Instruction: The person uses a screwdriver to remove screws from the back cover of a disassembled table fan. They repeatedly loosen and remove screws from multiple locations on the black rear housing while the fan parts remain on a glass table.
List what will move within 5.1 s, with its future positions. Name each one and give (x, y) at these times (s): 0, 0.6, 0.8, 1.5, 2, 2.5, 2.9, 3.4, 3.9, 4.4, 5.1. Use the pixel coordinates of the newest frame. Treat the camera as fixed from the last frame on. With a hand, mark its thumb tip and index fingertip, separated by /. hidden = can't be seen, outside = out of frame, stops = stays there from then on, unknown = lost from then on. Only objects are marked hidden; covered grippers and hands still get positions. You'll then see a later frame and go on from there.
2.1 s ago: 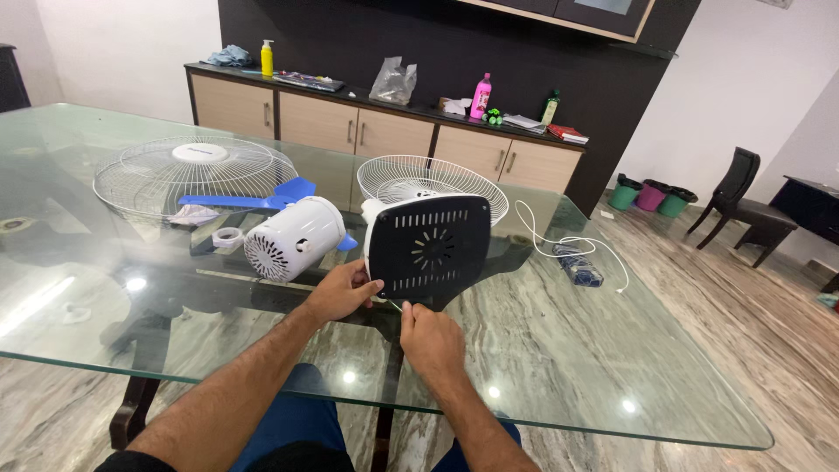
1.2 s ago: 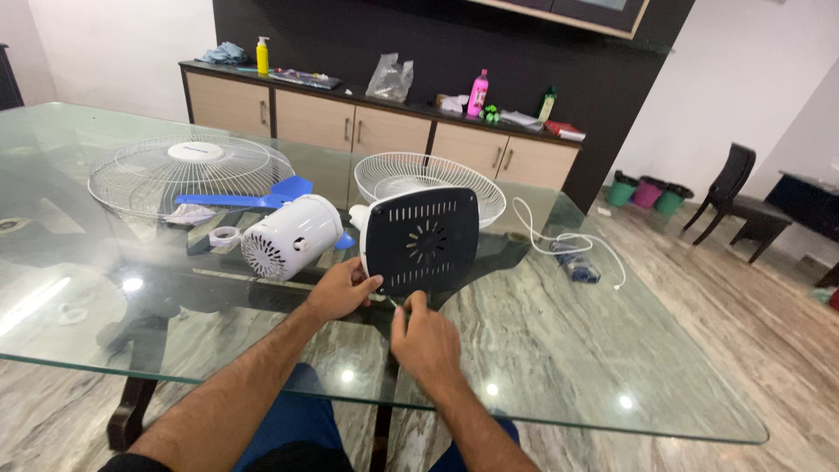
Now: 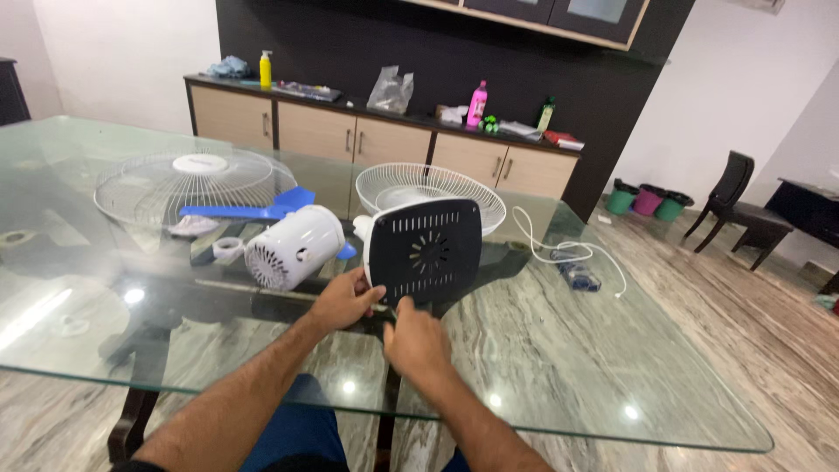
white table fan body with black base: (396, 252) (398, 251) (395, 250) (366, 252) (363, 249) (363, 250) (363, 250) (364, 250) (363, 250) (361, 249) (353, 250)
green-handled screwdriver: (393, 313) (392, 311) (385, 313) (535, 305) (504, 294) (473, 283) (455, 290) (456, 287) (455, 286) (458, 285) (469, 286)
left hand: (384, 289)/(382, 282) (384, 290)/(381, 285) (380, 285)/(379, 281) (348, 273)/(323, 244) (329, 272)/(319, 281) (437, 313)/(434, 312) (427, 315)/(423, 316) (427, 315)/(421, 316) (426, 315)/(422, 316) (429, 321)/(426, 317) (428, 308)/(426, 303)
right hand: (394, 322)/(404, 318) (394, 312)/(393, 326) (391, 315)/(394, 326) (537, 311)/(541, 306) (540, 317)/(550, 312) (461, 281)/(462, 283) (444, 292)/(447, 290) (443, 291)/(446, 291) (446, 288)/(451, 289) (448, 288)/(457, 270) (454, 284)/(454, 281)

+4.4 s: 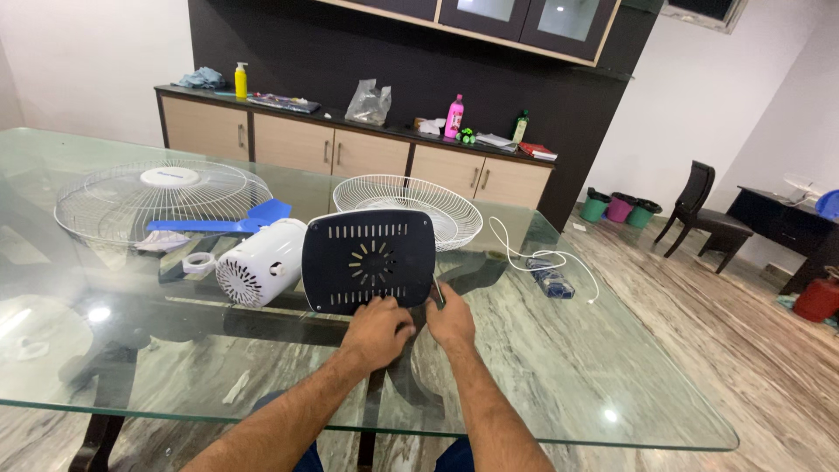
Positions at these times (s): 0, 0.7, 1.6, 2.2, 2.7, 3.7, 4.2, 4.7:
white table fan body with black base: (341, 262) (333, 263) (331, 265) (330, 263) (335, 265) (332, 240) (343, 245) (339, 245)
green-handled screwdriver: (439, 295) (449, 296) (438, 301) (429, 279) (437, 295) (450, 296) (432, 303) (436, 301)
left hand: (411, 332)/(407, 328) (409, 319)/(407, 314) (405, 321)/(400, 320) (409, 318)/(398, 333) (413, 315)/(408, 297) (382, 286)/(341, 253) (392, 299)/(352, 254) (387, 297)/(351, 254)
right hand: (429, 299)/(437, 280) (435, 294)/(435, 292) (419, 301)/(421, 301) (412, 280)/(414, 284) (418, 295)/(419, 296) (429, 289)/(430, 289) (420, 300)/(424, 295) (423, 295)/(423, 293)

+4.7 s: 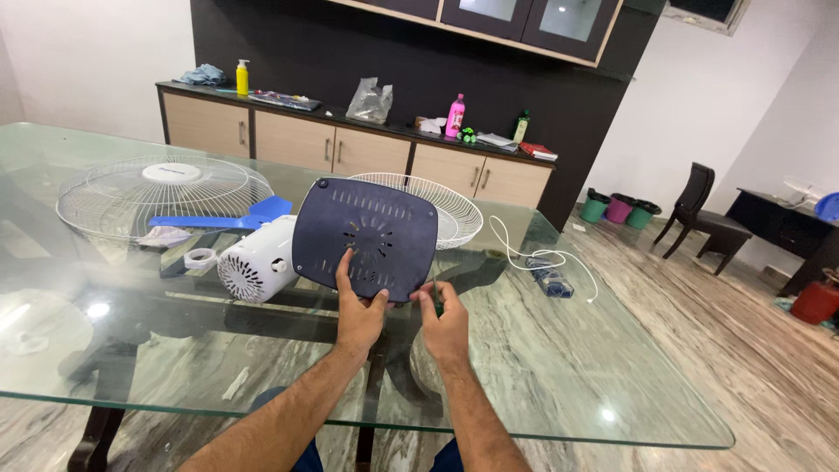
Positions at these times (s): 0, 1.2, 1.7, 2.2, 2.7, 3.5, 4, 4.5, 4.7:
white table fan body with black base: (338, 243) (353, 243) (359, 245) (361, 246) (361, 245) (359, 247) (365, 251) (369, 236) (360, 228)
green-handled screwdriver: (435, 299) (434, 301) (454, 296) (438, 317) (436, 316) (430, 319) (430, 317) (463, 293) (467, 288)
left hand: (386, 294)/(350, 251) (389, 297)/(364, 251) (388, 301)/(372, 252) (387, 298)/(381, 252) (384, 298)/(379, 252) (381, 303)/(373, 255) (387, 304)/(381, 256) (393, 291)/(383, 246) (386, 281)/(378, 234)
right hand: (422, 293)/(422, 290) (415, 299)/(422, 298) (445, 295)/(448, 290) (436, 318)/(437, 314) (435, 317)/(436, 313) (439, 331)/(435, 317) (428, 319)/(433, 308) (450, 296)/(457, 291) (456, 283)/(463, 277)

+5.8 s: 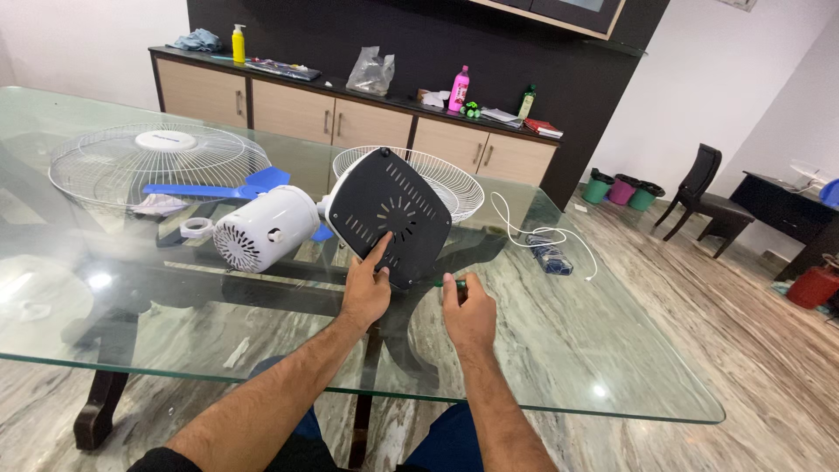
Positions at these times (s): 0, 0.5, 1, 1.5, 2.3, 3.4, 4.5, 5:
right hand: (446, 279)/(452, 294) (440, 279)/(449, 296) (448, 284)/(447, 271) (446, 278)/(452, 286) (445, 281)/(445, 276) stops

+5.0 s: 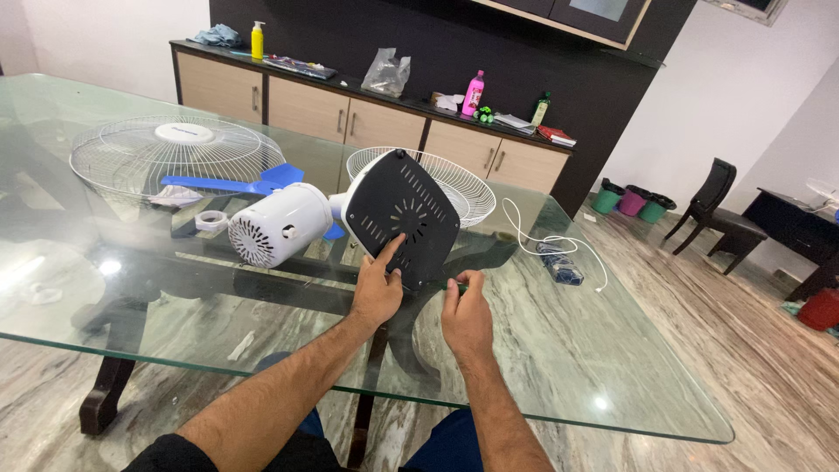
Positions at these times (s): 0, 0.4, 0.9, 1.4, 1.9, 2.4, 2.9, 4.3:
green-handled screwdriver: (455, 286) (458, 289) (458, 288) (459, 287) (448, 291) (447, 288) (444, 291) (437, 292)
right hand: (450, 281)/(457, 280) (455, 282)/(456, 294) (456, 283)/(461, 290) (455, 281)/(466, 288) (454, 291)/(462, 301) (450, 285)/(458, 288) (448, 289)/(456, 299) (443, 299)/(444, 296)

